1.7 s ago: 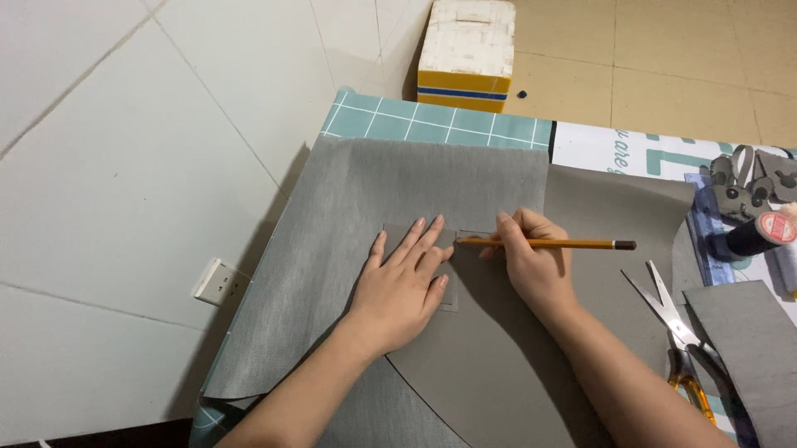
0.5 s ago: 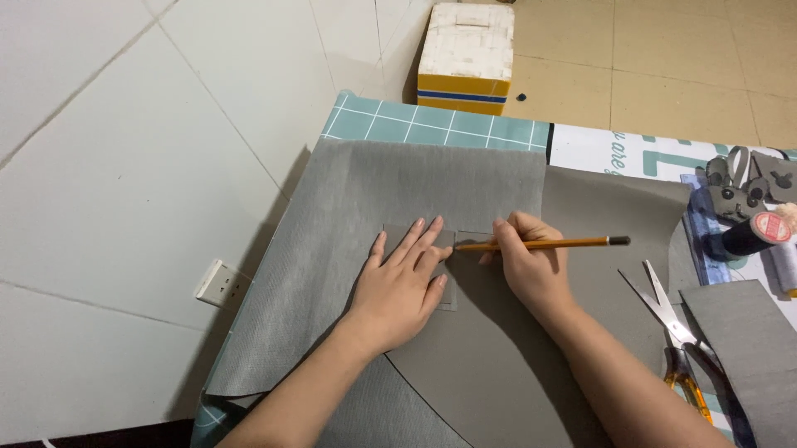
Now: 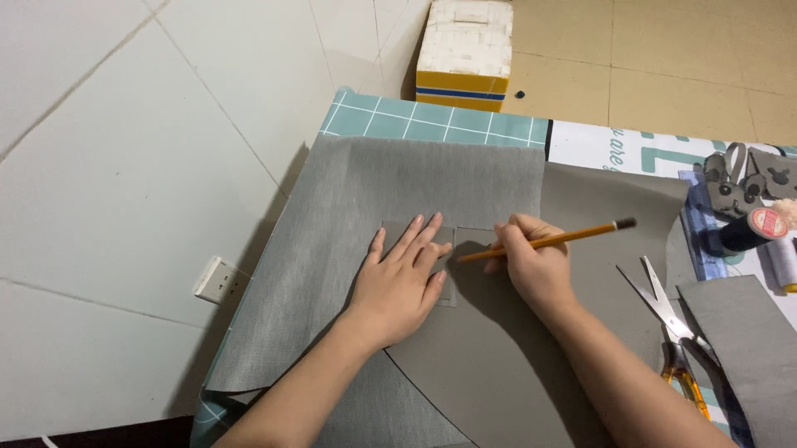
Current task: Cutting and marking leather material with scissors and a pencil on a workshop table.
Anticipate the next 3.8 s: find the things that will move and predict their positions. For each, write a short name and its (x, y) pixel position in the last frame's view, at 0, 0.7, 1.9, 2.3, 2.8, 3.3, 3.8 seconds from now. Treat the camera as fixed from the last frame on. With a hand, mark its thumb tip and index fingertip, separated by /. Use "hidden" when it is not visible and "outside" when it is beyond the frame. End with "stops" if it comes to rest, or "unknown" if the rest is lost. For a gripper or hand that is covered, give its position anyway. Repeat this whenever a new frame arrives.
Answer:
orange pencil: (545, 241) (543, 246) (543, 247) (542, 249) (540, 248) (534, 255) (535, 254)
left hand: (442, 275)/(448, 250) (442, 275)/(447, 250) (444, 277)/(441, 264) (444, 278)/(443, 267) (443, 276)/(442, 266) (442, 278)/(442, 267) (445, 290)/(443, 267)
right hand: (498, 224)/(495, 253) (498, 224)/(497, 258) (496, 227)/(495, 259) (494, 230)/(495, 264) (493, 236)/(492, 268) (488, 247)/(486, 277) (488, 250)/(486, 277)

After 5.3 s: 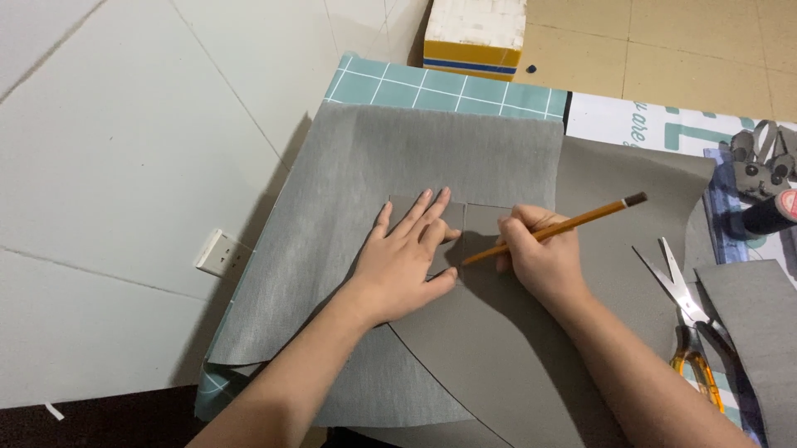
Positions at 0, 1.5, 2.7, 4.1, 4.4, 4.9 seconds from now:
orange pencil: (553, 230) (554, 212) (583, 214) (554, 177) stops
left hand: (455, 276)/(453, 242) (458, 270)/(463, 212) (455, 275)/(457, 223) (458, 270)/(456, 209) stops
right hand: (506, 222)/(500, 249) (512, 184)/(511, 217) (525, 181)/(519, 200) (506, 153)/(499, 192) stops

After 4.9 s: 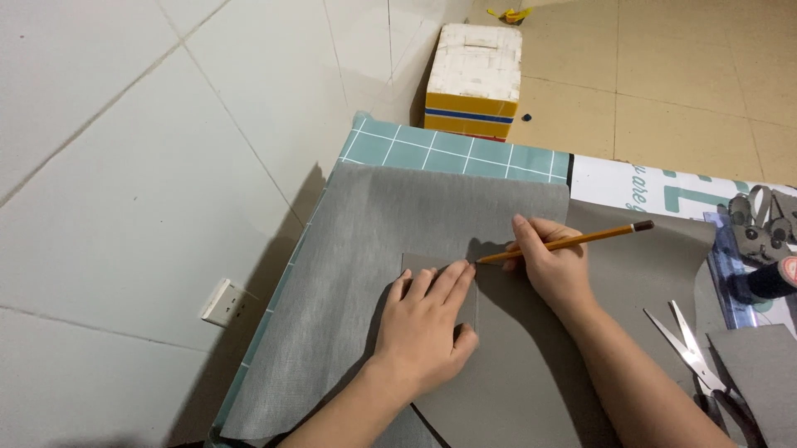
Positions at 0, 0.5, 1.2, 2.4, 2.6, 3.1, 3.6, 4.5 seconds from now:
orange pencil: (564, 243) (558, 247) (556, 246) (511, 240) (502, 238) (485, 235) (478, 237) (515, 238)
left hand: (467, 324)/(469, 267) (467, 322)/(470, 271) (468, 322)/(468, 273) (468, 322)/(468, 270) (467, 323)/(467, 272) (466, 323)/(460, 287) (467, 324)/(462, 286) (468, 324)/(465, 277)
right hand: (515, 218)/(511, 254) (510, 223)/(507, 258) (502, 224)/(502, 256) (459, 224)/(471, 254) (451, 223)/(464, 253) (433, 222)/(451, 250) (425, 226)/(439, 250) (461, 228)/(479, 254)

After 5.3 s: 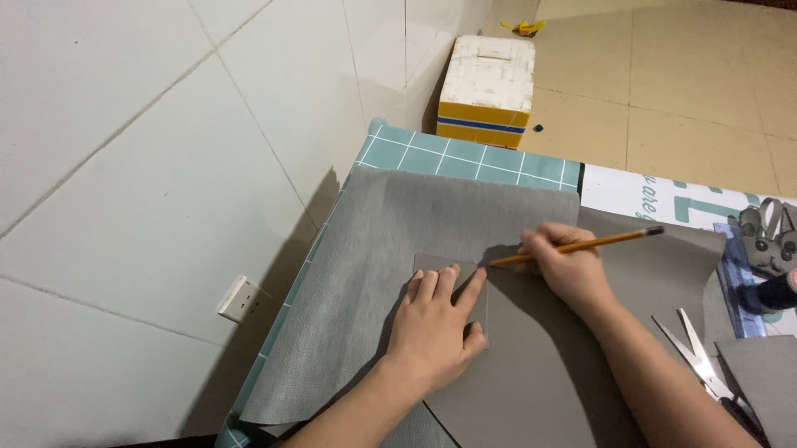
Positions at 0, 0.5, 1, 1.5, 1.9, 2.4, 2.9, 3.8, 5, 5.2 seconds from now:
orange pencil: (575, 246) (505, 244) (491, 238) (488, 242) (492, 240) (488, 242) (552, 234) (592, 375) (577, 371) (572, 365)
left hand: (478, 325)/(480, 273) (477, 325)/(475, 282) (477, 325)/(472, 288) (477, 324)/(472, 289) (476, 325)/(473, 284) (478, 325)/(471, 287) (446, 308)/(468, 286) (453, 336)/(474, 338) stops
right hand: (528, 230)/(535, 255) (457, 228)/(470, 257) (441, 228)/(458, 254) (434, 232)/(448, 255) (441, 225)/(454, 252) (442, 227)/(452, 253) (515, 195)/(498, 221) (520, 357)/(523, 361) (507, 359)/(507, 360) (505, 356)/(508, 357)

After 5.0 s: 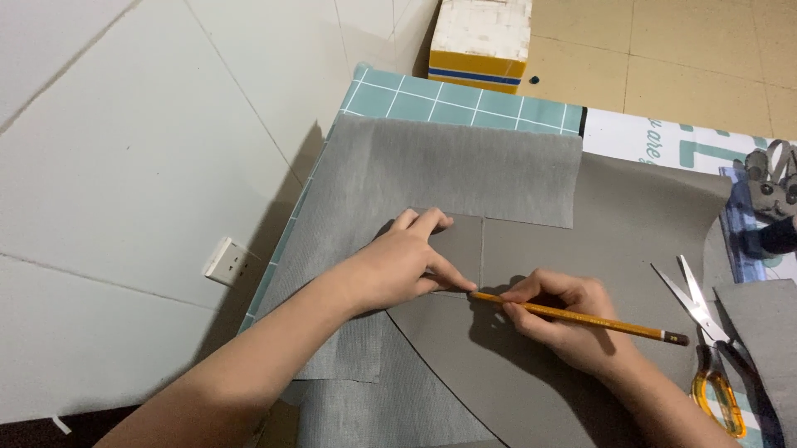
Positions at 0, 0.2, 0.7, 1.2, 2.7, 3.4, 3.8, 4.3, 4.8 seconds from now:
orange pencil: (578, 317) (573, 312) (580, 310) (550, 312) (587, 310) (520, 319) (504, 318) (586, 275) (588, 267)
left hand: (447, 289)/(473, 291) (449, 289)/(472, 291) (442, 293)/(467, 292) (433, 282)/(458, 288) (443, 281)/(470, 294) (421, 283)/(461, 288) (419, 283)/(452, 288) (427, 284)/(457, 291) (416, 315)/(467, 298)
right hand: (506, 309)/(506, 310) (504, 306)/(507, 307) (508, 308)/(507, 303) (486, 307)/(484, 302) (517, 307)/(521, 311) (465, 312)/(463, 305) (445, 308)/(443, 300) (515, 262)/(513, 261) (524, 249)/(525, 258)

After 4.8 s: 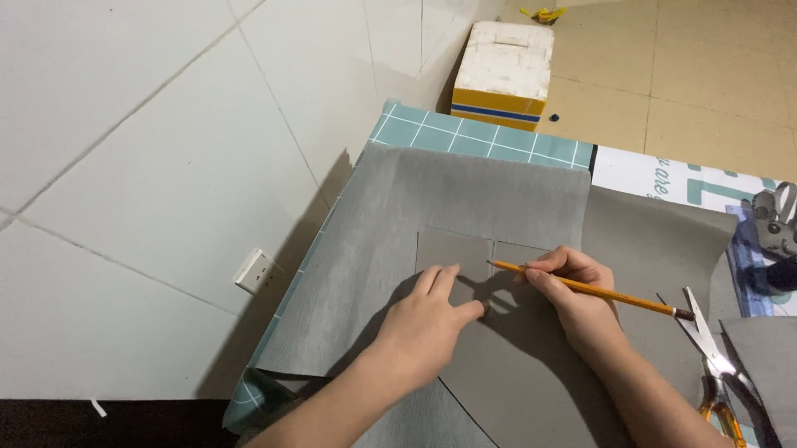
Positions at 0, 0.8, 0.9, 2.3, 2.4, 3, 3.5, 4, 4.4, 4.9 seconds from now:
orange pencil: (589, 289) (608, 282) (607, 281) (460, 212) (448, 208) (442, 221) (447, 222) (446, 220) (447, 221) (466, 209)
small grey square leather template: (453, 269) (457, 270) (457, 271) (534, 346) stops
left hand: (427, 326)/(476, 314) (451, 299)/(421, 257) (458, 296)/(413, 238) (443, 366)/(438, 322) (443, 364)/(424, 316) (442, 352)/(425, 309) (440, 350)/(424, 308) (441, 354)/(424, 309) (441, 361)/(425, 309) (442, 362)/(427, 309)
right hand: (530, 270)/(530, 278) (552, 262)/(558, 269) (552, 262)/(557, 269) (421, 201)/(445, 224) (411, 195)/(436, 225) (404, 229)/(441, 236) (410, 232)/(447, 232) (411, 231)/(448, 234) (413, 233)/(451, 231) (432, 211)/(459, 230)

